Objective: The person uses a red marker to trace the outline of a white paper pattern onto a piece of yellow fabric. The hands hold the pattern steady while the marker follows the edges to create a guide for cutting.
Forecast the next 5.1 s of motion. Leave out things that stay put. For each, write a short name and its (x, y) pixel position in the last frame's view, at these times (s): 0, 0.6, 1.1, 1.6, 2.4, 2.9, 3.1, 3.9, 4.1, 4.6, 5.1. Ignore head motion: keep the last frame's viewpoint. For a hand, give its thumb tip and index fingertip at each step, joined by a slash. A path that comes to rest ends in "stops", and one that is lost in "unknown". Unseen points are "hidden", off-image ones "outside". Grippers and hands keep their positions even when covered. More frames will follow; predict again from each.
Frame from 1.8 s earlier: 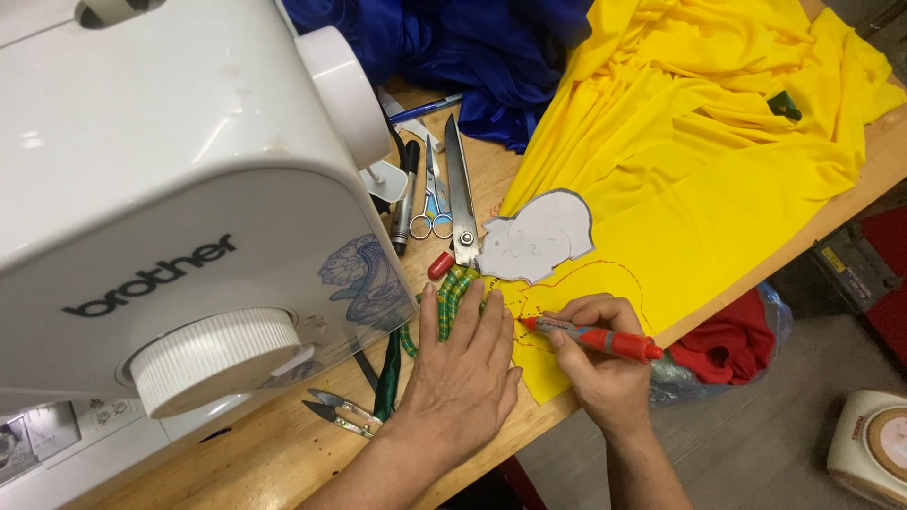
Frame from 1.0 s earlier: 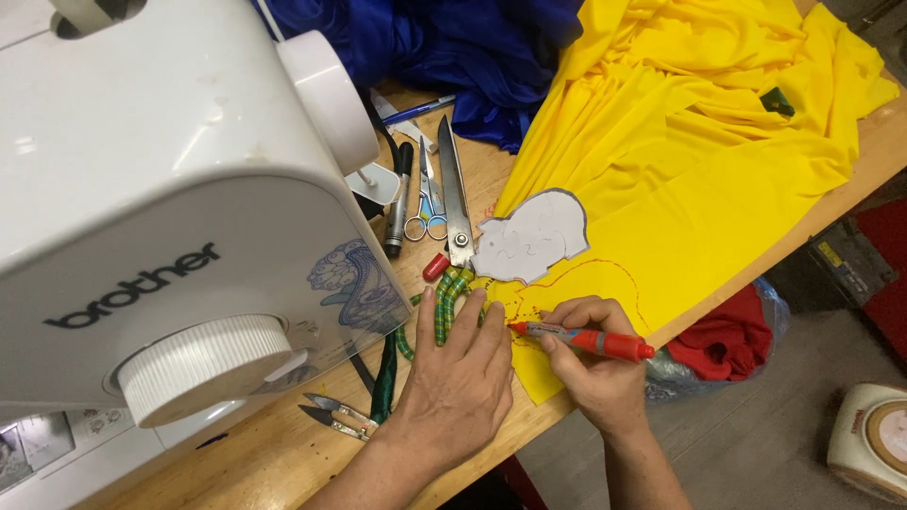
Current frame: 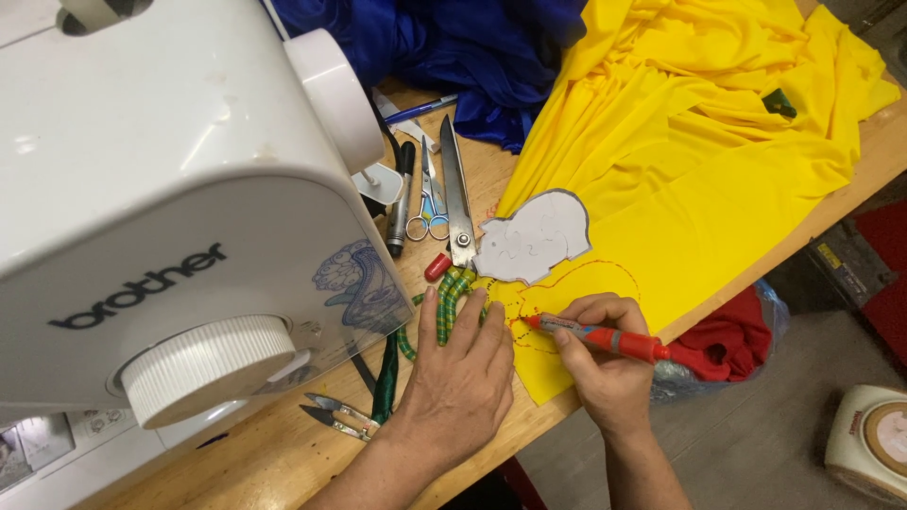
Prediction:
red marker: (597, 336) (595, 334) (592, 336) (594, 335) (606, 314) (591, 318) (590, 318) (592, 312) (595, 312) (593, 319) (608, 312)
left hand: (512, 374)/(509, 330) (509, 375)/(508, 330) (509, 377)/(507, 331) (522, 381)/(516, 324) (547, 410)/(521, 331) stops
right hand: (558, 329)/(580, 319) (556, 325)/(577, 317) (556, 330)/(574, 322) (558, 328)/(578, 320) (569, 310)/(593, 300) (553, 318)/(573, 308) (553, 318)/(573, 309) (555, 310)/(577, 300) (558, 308)/(580, 296) (557, 316)/(578, 306) (572, 305)/(593, 297)

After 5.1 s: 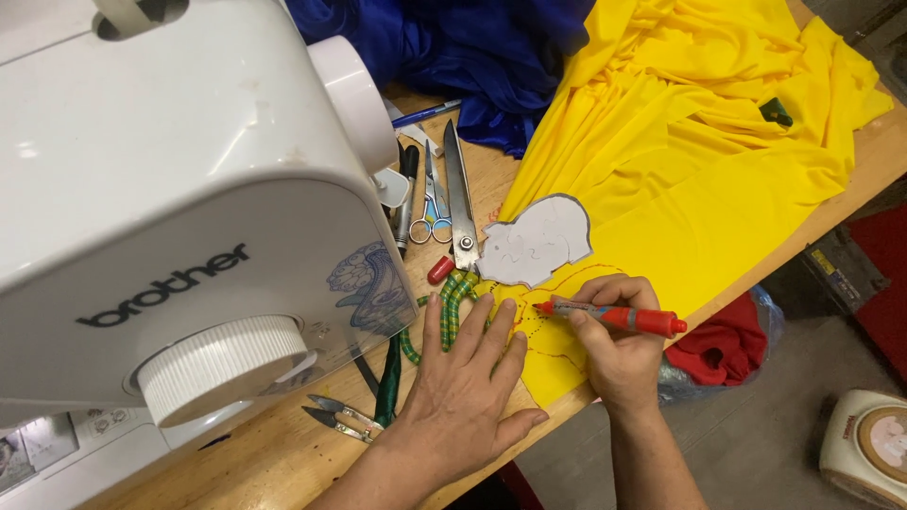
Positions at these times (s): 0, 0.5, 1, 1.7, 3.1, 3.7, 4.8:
red marker: (611, 316) (620, 306) (658, 282) (640, 301) (604, 286) (594, 291) (589, 291)
left hand: (547, 416)/(520, 338) (542, 418)/(518, 350) (552, 428)/(536, 359) (568, 422)/(545, 351) (577, 404)/(544, 330) (576, 409)/(548, 335) (581, 411)/(547, 334)
right hand: (575, 309)/(595, 301) (586, 301)/(609, 293) (631, 273)/(649, 265) (610, 293)/(630, 283) (569, 294)/(586, 282) (558, 301)/(576, 287) (553, 300)/(571, 284)

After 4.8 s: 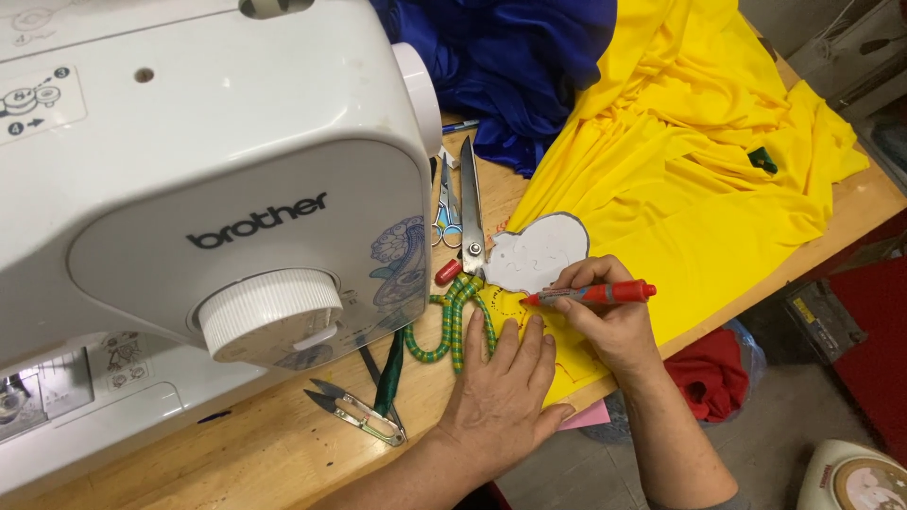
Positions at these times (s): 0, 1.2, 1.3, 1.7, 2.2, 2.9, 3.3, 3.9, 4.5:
red marker: (590, 295) (584, 295) (585, 295) (589, 297) (585, 297) (665, 281) (727, 335) (722, 383) (640, 337)
left hand: (575, 409)/(548, 334) (563, 396)/(532, 330) (564, 399)/(532, 331) (564, 399)/(532, 331) (563, 399)/(532, 331) (562, 414)/(536, 348) (553, 459)/(538, 393) (549, 462)/(549, 403) (549, 458)/(542, 394)
right hand: (556, 301)/(573, 288) (552, 300)/(567, 287) (552, 300)/(566, 284) (553, 304)/(570, 290) (552, 302)/(567, 288) (632, 275)/(660, 266) (703, 322)/(727, 322) (699, 365)/(722, 363) (614, 327)/(634, 317)

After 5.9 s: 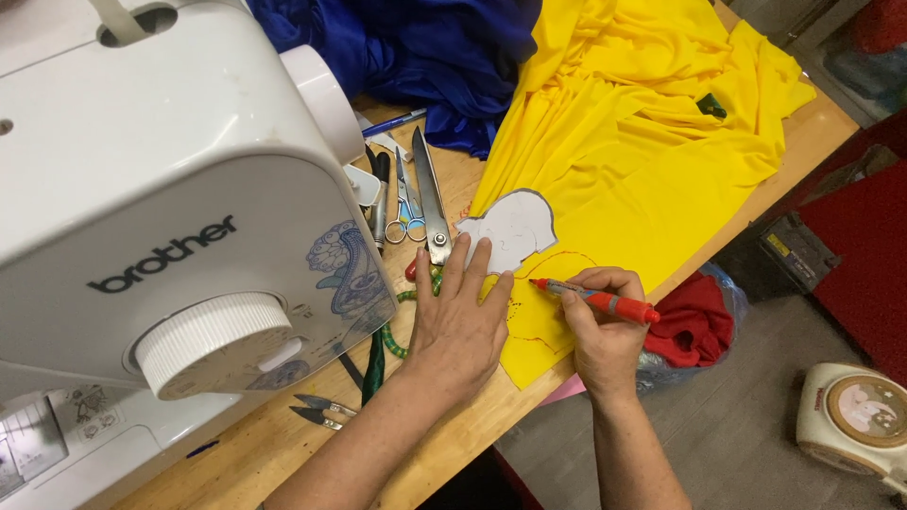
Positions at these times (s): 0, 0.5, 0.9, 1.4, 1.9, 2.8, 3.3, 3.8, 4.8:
left hand: (497, 314)/(504, 283) (493, 316)/(513, 280) (493, 319)/(515, 283) (493, 319)/(515, 281) (496, 316)/(517, 278) (496, 317)/(518, 278) (520, 368)/(520, 309) (535, 403)/(531, 349) (540, 408)/(535, 351)

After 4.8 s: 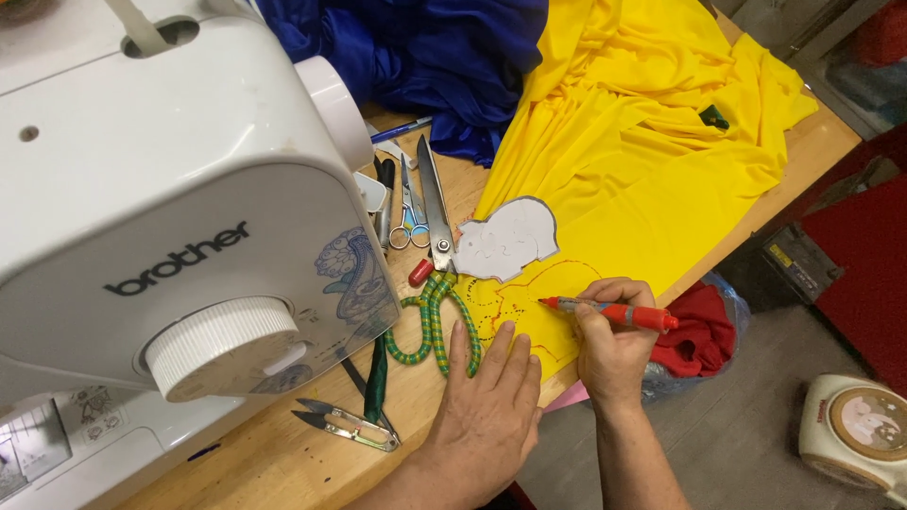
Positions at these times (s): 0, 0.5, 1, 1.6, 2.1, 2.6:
left hand: (542, 417)/(537, 360) (554, 387)/(535, 330) (559, 379)/(536, 318) stops

